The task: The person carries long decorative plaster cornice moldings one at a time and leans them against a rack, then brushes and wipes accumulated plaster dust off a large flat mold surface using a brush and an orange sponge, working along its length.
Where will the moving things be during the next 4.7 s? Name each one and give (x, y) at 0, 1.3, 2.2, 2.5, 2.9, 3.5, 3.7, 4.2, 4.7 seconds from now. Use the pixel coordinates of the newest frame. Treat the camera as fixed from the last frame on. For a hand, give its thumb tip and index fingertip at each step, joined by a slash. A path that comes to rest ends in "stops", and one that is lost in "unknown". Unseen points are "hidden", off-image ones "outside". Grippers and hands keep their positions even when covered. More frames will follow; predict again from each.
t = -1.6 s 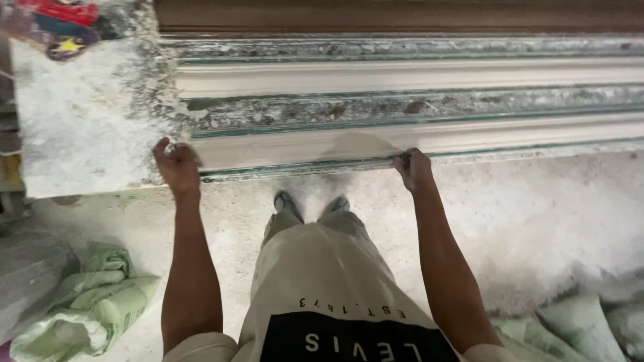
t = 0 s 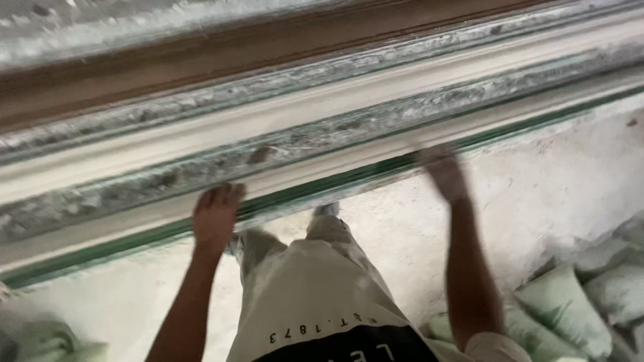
long white plaster cornice: (327, 167) (317, 172) (338, 186) stops
long white plaster cornice: (317, 108) (317, 108) (317, 108) (281, 131) (285, 129) (305, 118) (320, 116) (347, 111) (366, 168)
left hand: (233, 202)/(239, 188) (231, 192)/(229, 183) outside outside outside (249, 135)/(250, 116) (238, 137)/(241, 121) (222, 145)/(227, 135) (226, 211)/(238, 202)
right hand: (438, 146)/(435, 145) (486, 95)/(513, 96) (278, 130)/(275, 137) (279, 121)/(279, 128) (263, 107)/(264, 118) (276, 113)/(276, 116) (344, 110)/(325, 110) (507, 55)/(510, 58) (552, 109)/(562, 117)

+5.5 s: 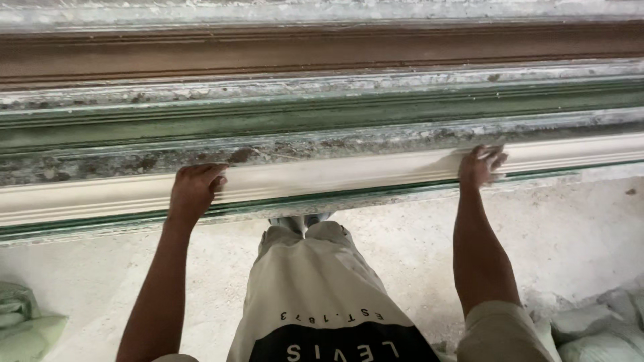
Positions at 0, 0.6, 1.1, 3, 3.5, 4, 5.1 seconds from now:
long white plaster cornice: hidden hidden (351, 172) outside (346, 39) (412, 87) (522, 109)
long white plaster cornice: (342, 174) (341, 176) (363, 164) (318, 66) (396, 125) (490, 197) (610, 197)
left hand: (223, 181)/(225, 169) (224, 202)/(234, 207) (201, 172)/(211, 181) unknown
right hand: (484, 139)/(510, 141) (524, 166)/(540, 175) (549, 146)/(548, 150) (354, 254)/(348, 258) (390, 254)/(366, 258) (505, 264)/(460, 223) outside

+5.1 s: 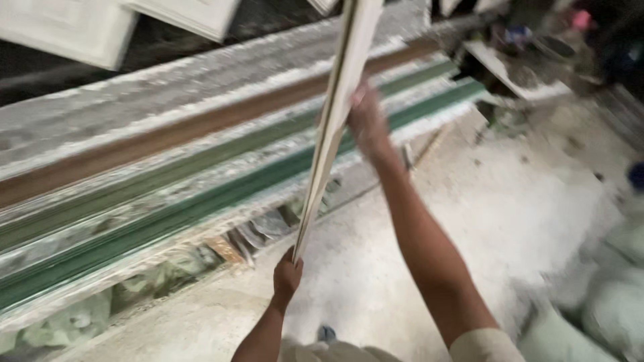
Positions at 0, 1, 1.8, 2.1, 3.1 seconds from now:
long white plaster cornice: (328, 126) (572, 267) outside outside hidden
long white plaster cornice: (337, 126) (567, 261) outside outside hidden
left hand: (303, 253)/(299, 237) (392, 282)/(402, 277) (386, 333)/(404, 346) (355, 355)/outside outside
right hand: (359, 97)/(348, 88) outside outside outside unknown

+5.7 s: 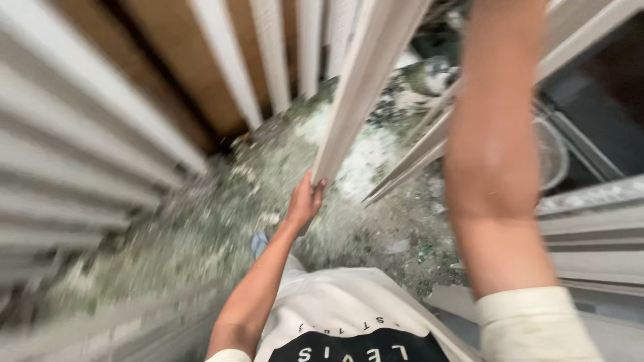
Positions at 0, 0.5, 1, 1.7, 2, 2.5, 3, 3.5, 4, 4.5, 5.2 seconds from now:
long white plaster cornice: (360, 85) (448, 10) hidden hidden hidden outside hidden hidden outside outside outside
long white plaster cornice: (352, 85) (447, 19) (524, 86) (612, 141) outside outside outside outside outside outside hidden
left hand: (321, 181)/(316, 173) (356, 123)/(358, 112) (360, 155)/(371, 146) (372, 133)/(401, 142) (423, 127)/(439, 153) (481, 162)/(490, 172) outside unknown

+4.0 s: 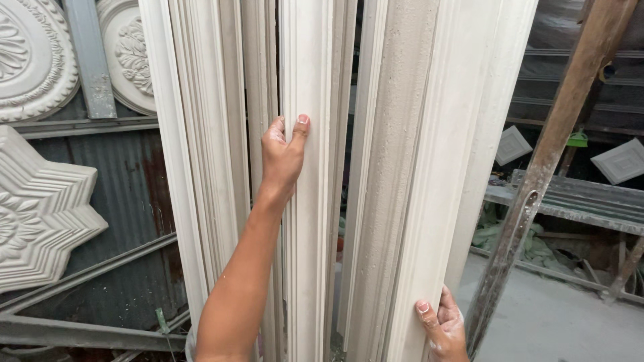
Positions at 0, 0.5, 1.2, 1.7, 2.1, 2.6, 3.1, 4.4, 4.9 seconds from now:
long white plaster cornice: (443, 181) (401, 180) (293, 175) (301, 171) (290, 175) (285, 183) (283, 220) hidden hidden
left hand: (305, 116)/(295, 114) (315, 308)/(303, 285) (297, 273)/(276, 258) (298, 239)/(277, 224) (288, 255)/(269, 240) (281, 267)/(263, 251) (278, 272)/(267, 255) outside outside
right hand: (422, 306)/(426, 281) (387, 328)/(397, 303) (286, 106)/(316, 65) (298, 53)/(319, 8) (287, 74)/(312, 33) (281, 84)/(304, 41) (288, 167)/(305, 124) outside outside

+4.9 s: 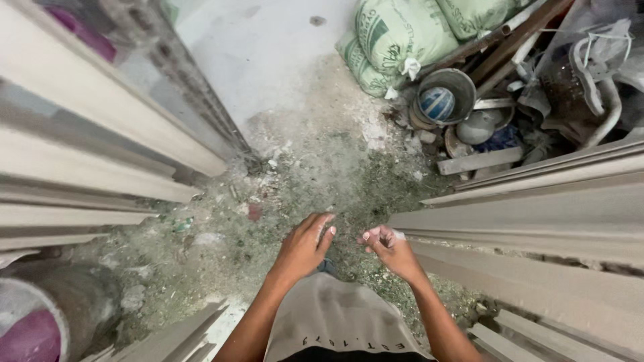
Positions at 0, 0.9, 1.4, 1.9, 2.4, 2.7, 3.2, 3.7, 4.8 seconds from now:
left hand: (332, 229)/(331, 215) outside outside outside outside outside outside outside outside
right hand: (368, 237)/(362, 234) (355, 15)/(350, 21) outside outside outside outside outside outside outside

